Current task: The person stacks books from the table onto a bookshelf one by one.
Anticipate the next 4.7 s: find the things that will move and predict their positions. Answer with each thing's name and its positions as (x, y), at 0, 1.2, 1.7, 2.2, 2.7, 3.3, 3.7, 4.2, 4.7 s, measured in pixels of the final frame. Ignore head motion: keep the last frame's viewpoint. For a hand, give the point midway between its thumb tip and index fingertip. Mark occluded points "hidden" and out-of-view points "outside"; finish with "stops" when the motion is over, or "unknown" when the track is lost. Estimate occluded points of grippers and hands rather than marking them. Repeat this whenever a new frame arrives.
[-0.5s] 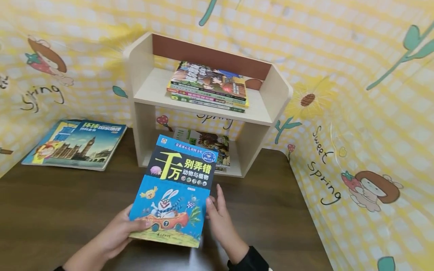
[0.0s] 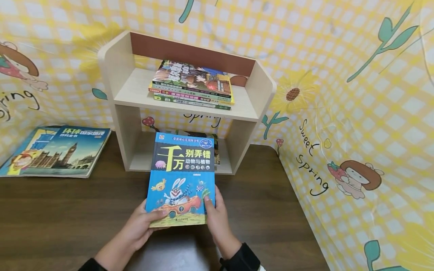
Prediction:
blue book with cartoon rabbit cover: (182, 178) (189, 201) (188, 208) (190, 212) (187, 210) (184, 202) (185, 193) (177, 176) (176, 171)
left hand: (160, 200) (145, 185) (142, 185) (147, 192) (149, 197) (145, 196) (145, 193) (137, 185) (131, 182)
right hand: (204, 188) (214, 194) (213, 197) (213, 193) (209, 190) (215, 178) (215, 175) (211, 181) (212, 183)

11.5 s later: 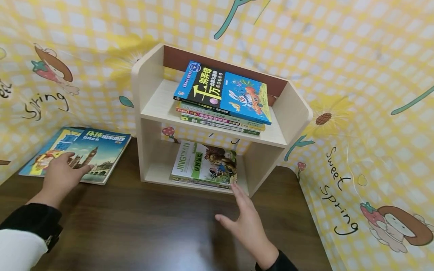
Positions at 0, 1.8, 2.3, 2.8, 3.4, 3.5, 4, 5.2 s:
geography book with Big Ben cover: (92, 154) (99, 164) (73, 175) (57, 197) (154, 223) (168, 221) (204, 201) (215, 227)
left hand: (77, 158) (62, 182) (52, 193) (45, 210) (113, 218) (124, 219) (167, 217) (170, 217)
right hand: (217, 198) (210, 238) (207, 241) (204, 242) (206, 222) (206, 217) (219, 205) (231, 217)

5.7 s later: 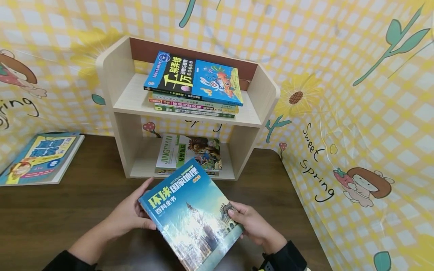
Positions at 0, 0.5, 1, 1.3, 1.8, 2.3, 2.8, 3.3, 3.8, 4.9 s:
geography book with Big Ben cover: (193, 214) (192, 216) (188, 204) (190, 199) (181, 178) (181, 177) (184, 175) (187, 174) (188, 173) (188, 162)
left hand: (150, 197) (155, 203) (150, 197) (150, 195) (144, 187) (145, 185) (152, 182) (157, 179) (160, 179) (162, 168)
right hand: (217, 204) (216, 199) (221, 185) (225, 180) (216, 186) (209, 188) (208, 185) (209, 183) (208, 183) (208, 173)

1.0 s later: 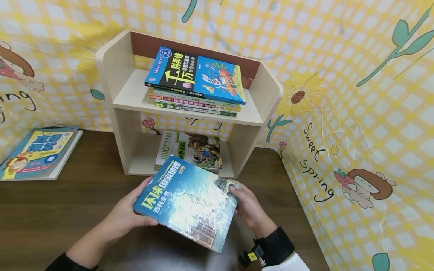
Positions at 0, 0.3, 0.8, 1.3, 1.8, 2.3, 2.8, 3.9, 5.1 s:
geography book with Big Ben cover: (188, 203) (190, 198) (181, 177) (181, 175) (185, 174) (188, 172) (189, 171) (188, 160) (189, 151)
left hand: (149, 195) (150, 193) (143, 185) (145, 183) (151, 180) (156, 177) (159, 176) (161, 166) (166, 155)
right hand: (221, 184) (225, 179) (217, 185) (209, 187) (209, 183) (209, 182) (208, 181) (208, 172) (205, 162)

